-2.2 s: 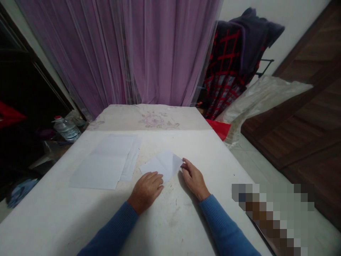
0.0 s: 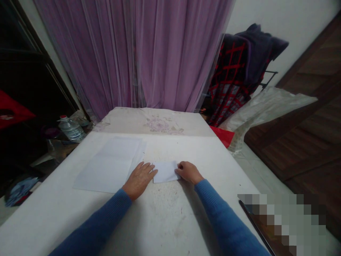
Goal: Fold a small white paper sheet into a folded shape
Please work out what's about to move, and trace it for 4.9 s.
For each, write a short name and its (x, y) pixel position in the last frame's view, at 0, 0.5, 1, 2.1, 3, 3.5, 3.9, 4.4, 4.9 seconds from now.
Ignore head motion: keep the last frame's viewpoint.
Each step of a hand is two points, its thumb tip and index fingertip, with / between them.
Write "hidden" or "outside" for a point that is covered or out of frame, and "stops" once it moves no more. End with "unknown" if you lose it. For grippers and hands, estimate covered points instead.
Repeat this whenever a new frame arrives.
left hand: (149, 175)/(158, 173) (162, 180)/(159, 184) (162, 182)/(160, 184) (166, 182)/(161, 183) (162, 180)/(162, 180) (156, 181)/(160, 179) stops
right hand: (178, 169)/(178, 169) (171, 180)/(169, 182) (168, 182)/(169, 182) (179, 182)/(175, 181) (179, 182)/(175, 181) (179, 182)/(175, 181) (168, 181)/(169, 182) (171, 180)/(172, 182) (181, 180)/(182, 182)

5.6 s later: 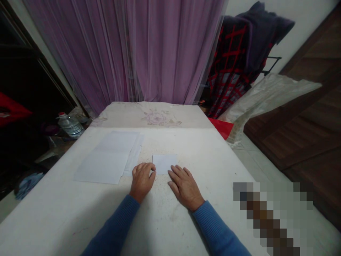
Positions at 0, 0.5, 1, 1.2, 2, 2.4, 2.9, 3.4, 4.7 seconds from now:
left hand: (152, 172)/(155, 171) (162, 172)/(159, 165) (151, 172)/(152, 165) (150, 172)/(152, 165) (151, 172)/(151, 164) (151, 164)/(150, 159) (150, 157)/(151, 152) (151, 155)/(150, 151) (152, 162)/(149, 155)

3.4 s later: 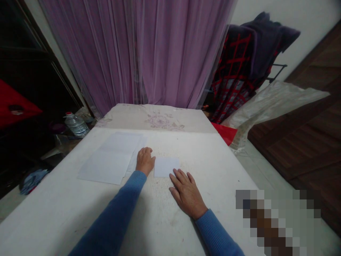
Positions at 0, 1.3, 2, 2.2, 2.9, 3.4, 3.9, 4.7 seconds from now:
left hand: (153, 158)/(153, 154) (154, 164)/(152, 158) (161, 171)/(156, 157) (160, 174)/(156, 159) (152, 170)/(153, 163) (158, 170)/(155, 162) (160, 170)/(159, 169) (159, 183)/(168, 183)
right hand: (172, 188)/(169, 175) (172, 188)/(169, 175) (172, 188)/(169, 175) (168, 188)/(166, 176) (177, 188)/(178, 175) (177, 187)/(178, 175) (177, 187)/(178, 175) (183, 186)/(187, 172)

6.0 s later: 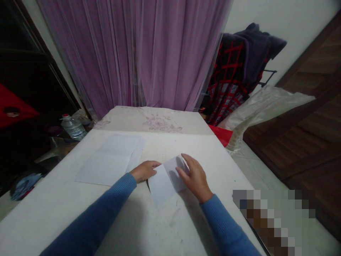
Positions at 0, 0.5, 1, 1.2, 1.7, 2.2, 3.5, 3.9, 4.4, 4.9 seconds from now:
small folded white paper: (167, 179) (170, 177) (170, 178) (170, 179) (169, 179) (169, 179) (170, 180) (170, 179) (170, 177) (178, 179)
left hand: (156, 175)/(165, 169) (165, 176)/(170, 169) (171, 187)/(172, 174) (171, 187)/(171, 174) (166, 185)/(168, 176) (168, 183)/(170, 170) (165, 179)/(168, 168) (164, 171)/(163, 161) (157, 171)/(161, 167) (166, 194)/(172, 188)
right hand: (176, 170)/(178, 158) (180, 166)/(178, 161) (180, 170)/(176, 168) (178, 174)/(173, 169) (177, 179)/(171, 174) (177, 180)/(171, 175) (177, 179)/(172, 174) (182, 169)/(179, 161) (174, 169)/(173, 159) (187, 196)/(178, 191)

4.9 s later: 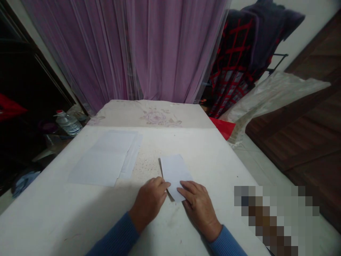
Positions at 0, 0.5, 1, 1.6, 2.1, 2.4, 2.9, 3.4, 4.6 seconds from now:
small folded white paper: (176, 176) (171, 167) (168, 171) stops
left hand: (163, 192)/(171, 186) (164, 178)/(168, 178) (160, 187)/(163, 184) (157, 186)/(161, 183) (156, 188)/(162, 183) (154, 188)/(163, 183) stops
right hand: (186, 194)/(177, 189) (188, 182)/(177, 177) (180, 186)/(178, 187) (180, 180)/(181, 184) stops

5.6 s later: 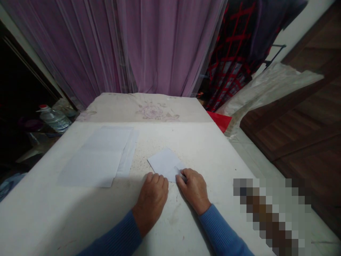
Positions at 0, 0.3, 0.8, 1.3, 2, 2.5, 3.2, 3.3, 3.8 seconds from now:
left hand: (165, 188)/(166, 185) (173, 196)/(171, 178) (173, 195)/(171, 178) (172, 195)/(172, 179) (171, 194)/(172, 178) (168, 194)/(172, 179) (162, 195)/(167, 181) (162, 195)/(167, 181) (157, 181)/(158, 182)
right hand: (179, 175)/(181, 178) (179, 175)/(180, 177) (180, 175)/(179, 175) (181, 177)/(179, 178) (176, 179)/(172, 177) (176, 179)/(174, 180) (173, 179)/(174, 179) (175, 179)/(174, 179) (177, 180)/(175, 180)

